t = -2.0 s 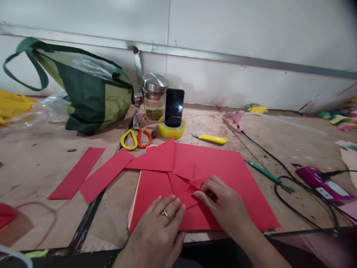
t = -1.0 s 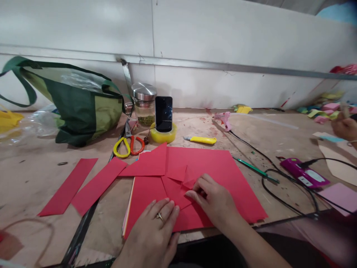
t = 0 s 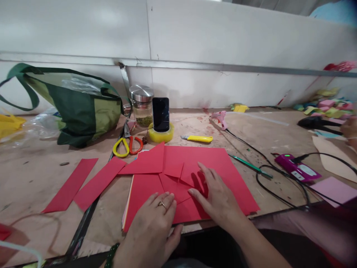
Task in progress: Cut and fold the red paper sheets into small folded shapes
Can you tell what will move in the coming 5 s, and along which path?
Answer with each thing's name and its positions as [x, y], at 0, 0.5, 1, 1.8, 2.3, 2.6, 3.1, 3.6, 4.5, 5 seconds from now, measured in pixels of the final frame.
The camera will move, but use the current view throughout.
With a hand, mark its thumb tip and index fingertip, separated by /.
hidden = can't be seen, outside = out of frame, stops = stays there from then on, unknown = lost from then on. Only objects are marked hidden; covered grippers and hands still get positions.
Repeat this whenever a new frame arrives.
small folded red paper: [178, 185] [181, 184] [186, 185] [188, 186] [187, 186] [186, 186] [185, 184] [186, 185] [192, 198] [194, 202]
left hand: [175, 220]/[179, 200] [179, 222]/[181, 198] [183, 227]/[182, 202] [189, 222]/[189, 202] [190, 208]/[191, 199] [178, 192]/[180, 181] [178, 182]/[179, 183] [177, 181]/[178, 182] [192, 237]/[189, 206] [208, 266]/[203, 210]
right hand: [194, 186]/[199, 164] [202, 189]/[194, 178] [210, 196]/[197, 194] [215, 198]/[200, 187] [214, 199]/[198, 191] [211, 198]/[194, 190] [207, 194]/[192, 188] [208, 193]/[191, 187] [217, 214]/[197, 206] [193, 185]/[194, 172]

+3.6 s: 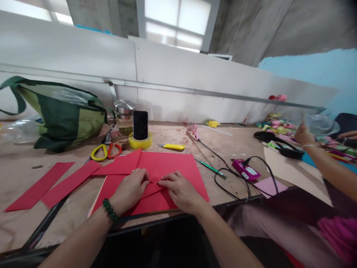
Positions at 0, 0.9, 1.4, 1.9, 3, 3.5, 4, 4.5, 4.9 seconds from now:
small folded red paper: [154, 182] [155, 190] [158, 195] [155, 174] [151, 146] [151, 148] [150, 141] stops
left hand: [147, 179]/[148, 180] [149, 219]/[152, 196] [160, 245]/[164, 200] [150, 171]/[145, 143] [149, 143]/[152, 143] [148, 145]/[137, 154] unknown
right hand: [171, 188]/[158, 183] [175, 203]/[160, 198] [159, 181]/[163, 172] [158, 179]/[171, 174] [155, 146]/[155, 144] [160, 142]/[158, 139] [156, 149]/[152, 146] [156, 147]/[154, 144] [155, 143]/[157, 145]

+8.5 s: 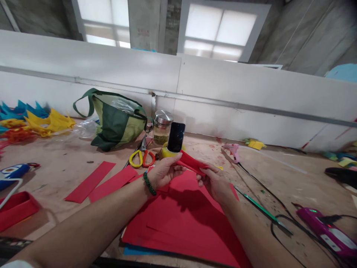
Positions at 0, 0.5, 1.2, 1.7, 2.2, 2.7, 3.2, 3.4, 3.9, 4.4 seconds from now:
small folded red paper: [191, 163] [186, 165] [196, 183] [196, 182] [199, 183] [197, 184] [200, 186] [203, 187] [206, 191] [201, 186]
left hand: [184, 157]/[183, 160] [183, 150]/[183, 161] [201, 180]/[202, 183] [198, 176]/[201, 184] [196, 177]/[204, 173] [197, 177]/[203, 174] [203, 179]/[200, 181] [205, 179]/[204, 177] [200, 181]/[195, 182] [199, 181]/[197, 181]
right hand: [199, 169]/[193, 162] [195, 176]/[188, 167] [198, 175]/[199, 175] [200, 180]/[201, 178] [201, 181]/[202, 177] [202, 182]/[201, 177] [202, 180]/[203, 181] [204, 179]/[204, 180] [203, 178]/[203, 180] [201, 179]/[201, 180]

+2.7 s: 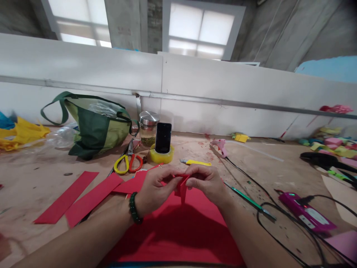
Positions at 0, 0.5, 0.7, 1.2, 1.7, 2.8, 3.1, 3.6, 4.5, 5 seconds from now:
small folded red paper: [182, 185] [184, 187] [187, 187] [190, 191] [186, 186] [188, 193] [190, 192] [190, 186] [185, 184] [182, 188]
left hand: [181, 177]/[187, 174] [187, 179]/[185, 182] [188, 179]/[188, 177] [184, 182]/[179, 184] [184, 181]/[182, 181] [182, 180]/[181, 193] [184, 174]/[183, 190] [188, 179]/[183, 178] [185, 181]/[189, 176] [183, 178]/[183, 185]
right hand: [186, 183]/[186, 177] [186, 181]/[188, 181] [188, 179]/[189, 180] [187, 178]/[188, 180] [185, 179]/[187, 180] [182, 182]/[183, 182] [182, 178]/[184, 178] [188, 170]/[190, 175] [187, 178]/[188, 175] [182, 184]/[184, 179]

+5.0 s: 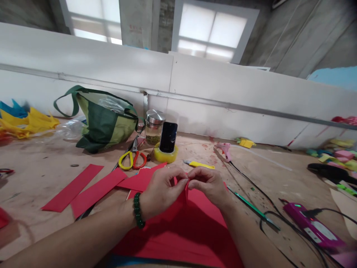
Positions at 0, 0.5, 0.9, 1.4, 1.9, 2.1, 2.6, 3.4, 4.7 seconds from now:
small folded red paper: [186, 188] [185, 190] [190, 192] [188, 186] [184, 187] [183, 188] [193, 183] [191, 187] [187, 198]
left hand: [188, 178]/[188, 186] [188, 178]/[193, 187] [189, 177]/[194, 181] [186, 174]/[190, 178] [183, 173]/[187, 178] [184, 173]/[186, 179] [191, 179]/[188, 165] [184, 178]/[188, 163] [184, 180]/[184, 154]
right hand: [187, 184]/[189, 180] [188, 183]/[187, 181] [203, 190]/[187, 183] [186, 178]/[187, 183] [188, 180]/[184, 178] [188, 176]/[184, 172] [192, 170]/[190, 177] [190, 174]/[189, 175] [190, 162]/[181, 164]

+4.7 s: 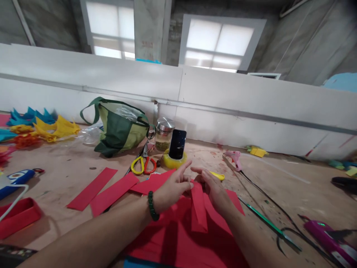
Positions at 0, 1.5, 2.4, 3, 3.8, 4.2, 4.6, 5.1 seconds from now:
small folded red paper: [198, 206] [187, 193] [207, 230] [204, 232] [211, 229] [218, 217] [211, 218] [200, 220]
left hand: [195, 187]/[194, 162] [190, 179]/[190, 155] [216, 207]/[215, 222] [215, 214]/[218, 222] [216, 236]/[210, 236] [207, 244]/[204, 220] [209, 219]/[206, 210] [200, 212]/[193, 187]
right hand: [200, 170]/[191, 171] [201, 148]/[198, 161] [213, 201]/[215, 213] [215, 204]/[216, 215] [228, 210]/[227, 218] [241, 204]/[238, 211] [235, 213]/[232, 218] [213, 227]/[214, 224]

